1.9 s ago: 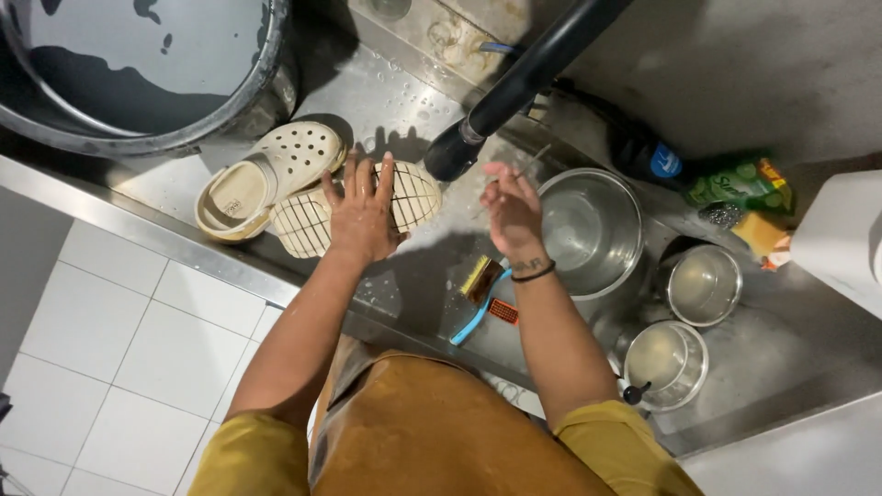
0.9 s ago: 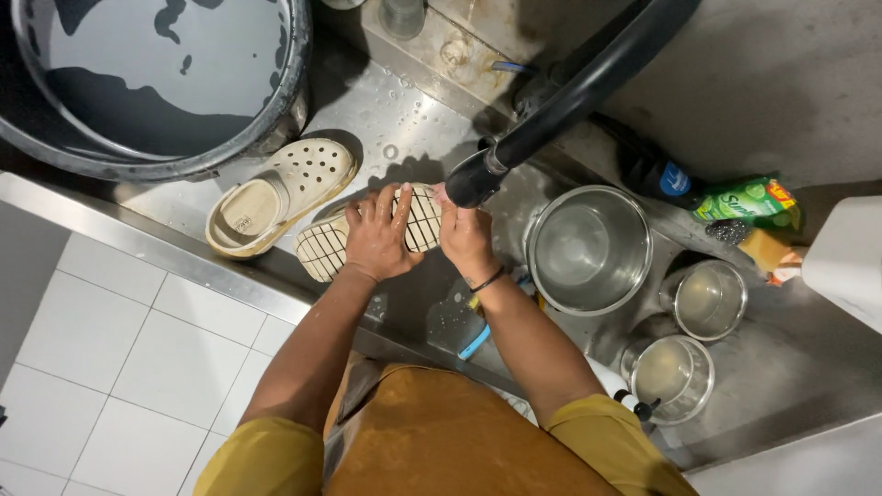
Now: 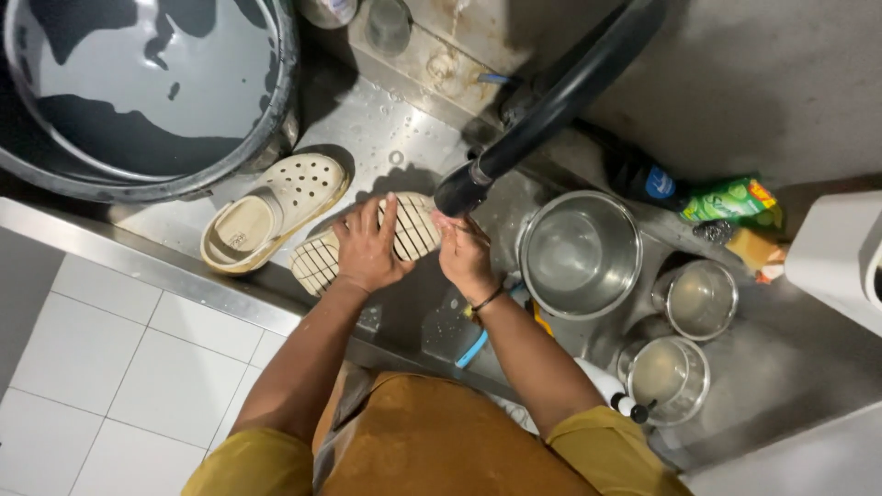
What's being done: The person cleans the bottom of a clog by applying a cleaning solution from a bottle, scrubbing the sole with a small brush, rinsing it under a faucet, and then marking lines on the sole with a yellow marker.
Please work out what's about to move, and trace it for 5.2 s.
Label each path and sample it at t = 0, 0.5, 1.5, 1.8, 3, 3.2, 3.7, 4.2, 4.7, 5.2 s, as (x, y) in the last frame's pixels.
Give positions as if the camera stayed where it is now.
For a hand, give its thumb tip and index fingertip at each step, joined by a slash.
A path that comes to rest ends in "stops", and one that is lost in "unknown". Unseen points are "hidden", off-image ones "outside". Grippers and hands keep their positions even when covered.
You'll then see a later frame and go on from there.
cream clog with grid-lined sole: (372, 241) (412, 225) (430, 226) (427, 227) (429, 222) (426, 221) (438, 238) (441, 241) (440, 245) (443, 231)
thin metal pick: (469, 231) (497, 201) (507, 237) (500, 227) (463, 299) (490, 289) (476, 251) (478, 213) (472, 219) (562, 160)
left hand: (409, 258)/(392, 191) (449, 250)/(389, 196) (426, 184)/(427, 155) (412, 172)/(415, 155) (413, 169)/(416, 154) (407, 164)/(418, 156) (426, 180)/(438, 169) (424, 191)/(440, 179) (424, 193)/(438, 177) (410, 178)/(420, 167)
right hand: (440, 214)/(434, 214) (479, 194)/(476, 188) (473, 217)/(468, 217) (455, 217)/(459, 216) (424, 277)/(413, 274) (458, 274)/(446, 262) (470, 247)/(468, 244) (477, 224)/(473, 235) (471, 236)/(468, 248) (563, 196)/(562, 182)

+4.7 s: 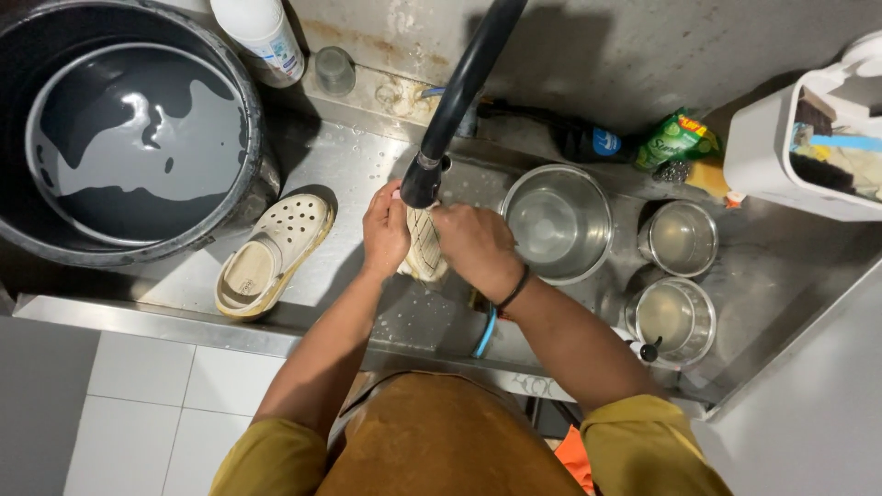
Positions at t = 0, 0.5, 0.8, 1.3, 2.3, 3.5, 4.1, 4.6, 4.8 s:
thin metal pick: (441, 209) (515, 145) (497, 122) (508, 128) stops
black pen-like tool with yellow end: hidden hidden hidden hidden (468, 244) (446, 225) (454, 221) (454, 220) (457, 207)
left hand: (395, 199)/(404, 183) (380, 189)/(387, 179) (375, 195)/(380, 184) (376, 190)/(380, 177) (374, 199)/(383, 184) (392, 199)/(400, 186) stops
right hand: (443, 222)/(444, 235) (525, 176)/(521, 164) (505, 141)/(506, 124) (534, 133)/(531, 126) (448, 256)/(440, 224) (421, 209)/(426, 208) (423, 205)/(428, 206) (424, 207)/(427, 206) (427, 198)/(428, 201)

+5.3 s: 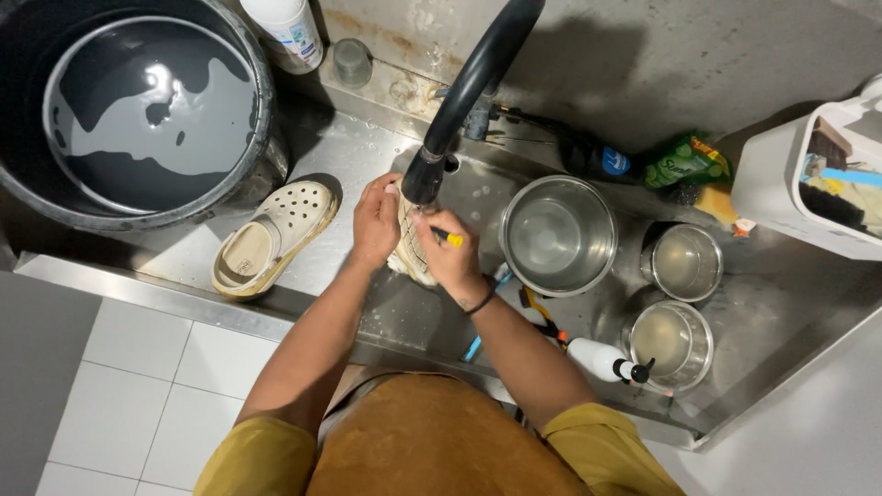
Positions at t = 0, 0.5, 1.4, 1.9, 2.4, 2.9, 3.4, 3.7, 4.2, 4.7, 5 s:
cream clog with grid-lined sole: (412, 241) (411, 230) (414, 221) (419, 221) (415, 225) (420, 219) (425, 235) stops
black pen-like tool with yellow end: (445, 236) (439, 267) (452, 260) (461, 241) (455, 227) (480, 237) (471, 202) (465, 209) (482, 185) stops
left hand: (390, 189)/(402, 179) (383, 187)/(395, 175) (383, 169)/(395, 160) (397, 161)/(409, 153) (404, 158)/(414, 151) (387, 166)/(403, 160) (400, 181)/(417, 173) stops
right hand: (413, 215)/(419, 218) (410, 247)/(412, 244) (424, 249)/(425, 252) (430, 232)/(434, 234) (429, 209)/(430, 212) (453, 230)/(455, 234) (440, 199)/(445, 202) (433, 205)/(440, 207) (457, 181)/(461, 182) (445, 182)/(451, 185) (453, 180)/(456, 183)

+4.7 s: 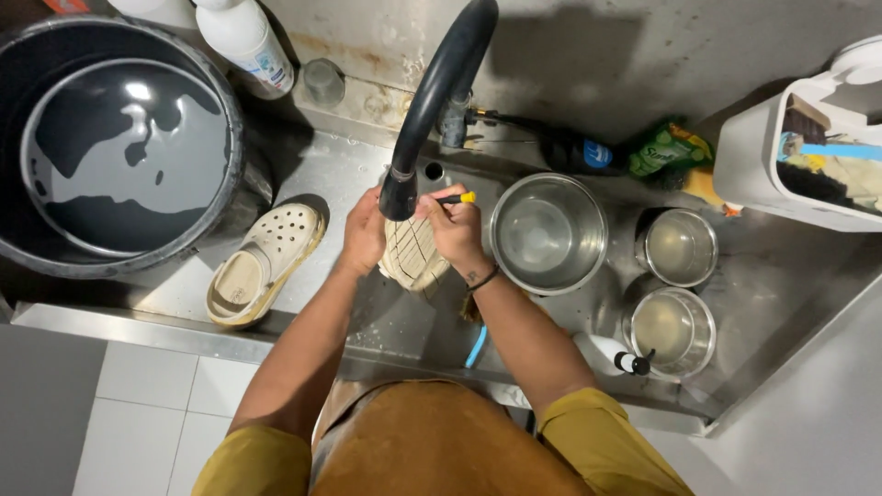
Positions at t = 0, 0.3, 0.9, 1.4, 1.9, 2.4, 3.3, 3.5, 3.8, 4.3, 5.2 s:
black pen-like tool with yellow end: (453, 198) (460, 200) (441, 250) (432, 257) (422, 260) (446, 227) (446, 227) (423, 260) (426, 257) (438, 235) (440, 220)
left hand: (384, 201)/(399, 192) (385, 201)/(398, 194) (385, 198)/(390, 187) (382, 196)/(387, 187) (377, 194)/(385, 185) (380, 195)/(388, 183) (382, 193)/(389, 183) (383, 192)/(390, 182) (380, 190)/(386, 180) (387, 194)/(379, 181) (378, 192)/(375, 179)
right hand: (425, 196)/(431, 198) (433, 193)/(436, 195) (414, 232)/(421, 231) (407, 238)/(413, 238) (406, 242)/(406, 243) (416, 226)/(419, 227) (419, 226)/(420, 228) (407, 241)/(406, 245) (405, 241)/(404, 241) (408, 236)/(415, 236) (411, 222)/(411, 228)

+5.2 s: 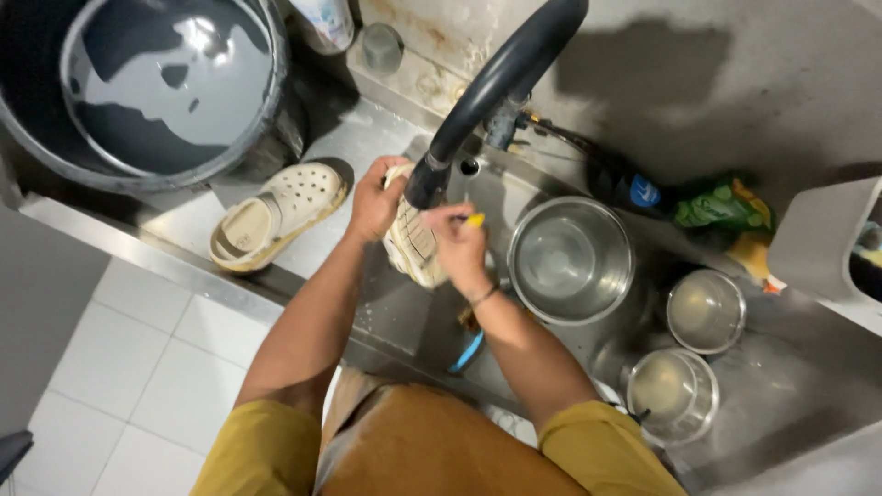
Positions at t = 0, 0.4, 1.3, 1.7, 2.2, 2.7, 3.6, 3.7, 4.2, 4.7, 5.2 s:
black pen-like tool with yellow end: (463, 219) (475, 211) (474, 215) (489, 196) (442, 244) (476, 210) (441, 245) (439, 244) (439, 248) (439, 236) (492, 196)
right hand: (432, 214)/(431, 221) (447, 207)/(447, 210) (445, 203)/(447, 206) (469, 186)/(472, 190) (425, 221)/(425, 223) (453, 200)/(456, 202) (427, 225)/(424, 228) (417, 231)/(415, 233) (419, 226)/(418, 231) (414, 228)/(414, 235) (460, 189)/(463, 192)

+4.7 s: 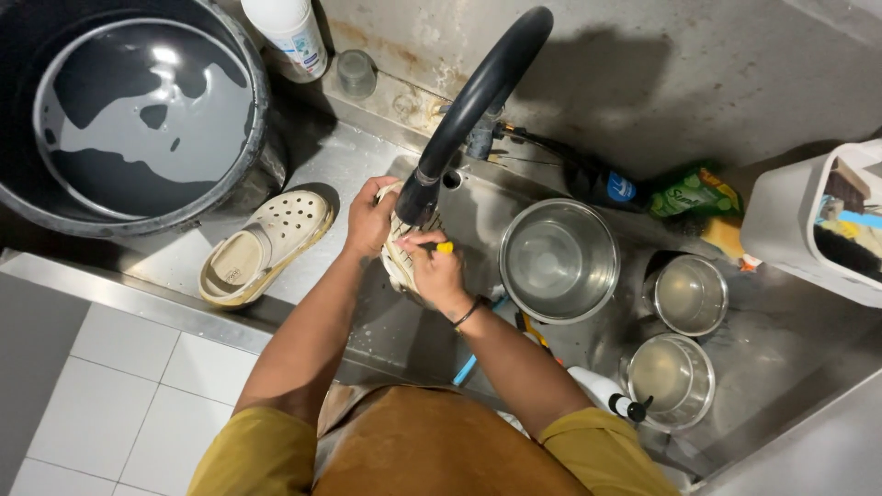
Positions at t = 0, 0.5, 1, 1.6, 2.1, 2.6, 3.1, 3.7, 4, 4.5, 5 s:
cream clog with grid-lined sole: (402, 242) (417, 250) (415, 253) (410, 241) (421, 254) (413, 257) (415, 246) (417, 260) (407, 260) (422, 255) (422, 261)
black pen-like tool with yellow end: (431, 247) (478, 204) (446, 218) (433, 287) (483, 249) (437, 221) (461, 292) (443, 212) (424, 251) (482, 267) (450, 210)
left hand: (395, 190)/(397, 179) (393, 195)/(397, 182) (395, 188)/(406, 181) (383, 184)/(391, 181) (393, 186)/(402, 180) (397, 184)/(407, 180) (386, 189)/(395, 183) (396, 192)/(407, 185) (394, 194)/(403, 188) (398, 194)/(404, 188) (404, 194)/(411, 191)
right hand: (406, 241)/(407, 248) (447, 200)/(450, 203) (425, 212)/(429, 214) (407, 271)/(410, 271) (444, 240)/(453, 243) (421, 216)/(426, 214) (439, 278)/(442, 278) (426, 207)/(428, 207) (406, 238)/(407, 238) (451, 260)/(454, 261) (434, 207)/(435, 208)

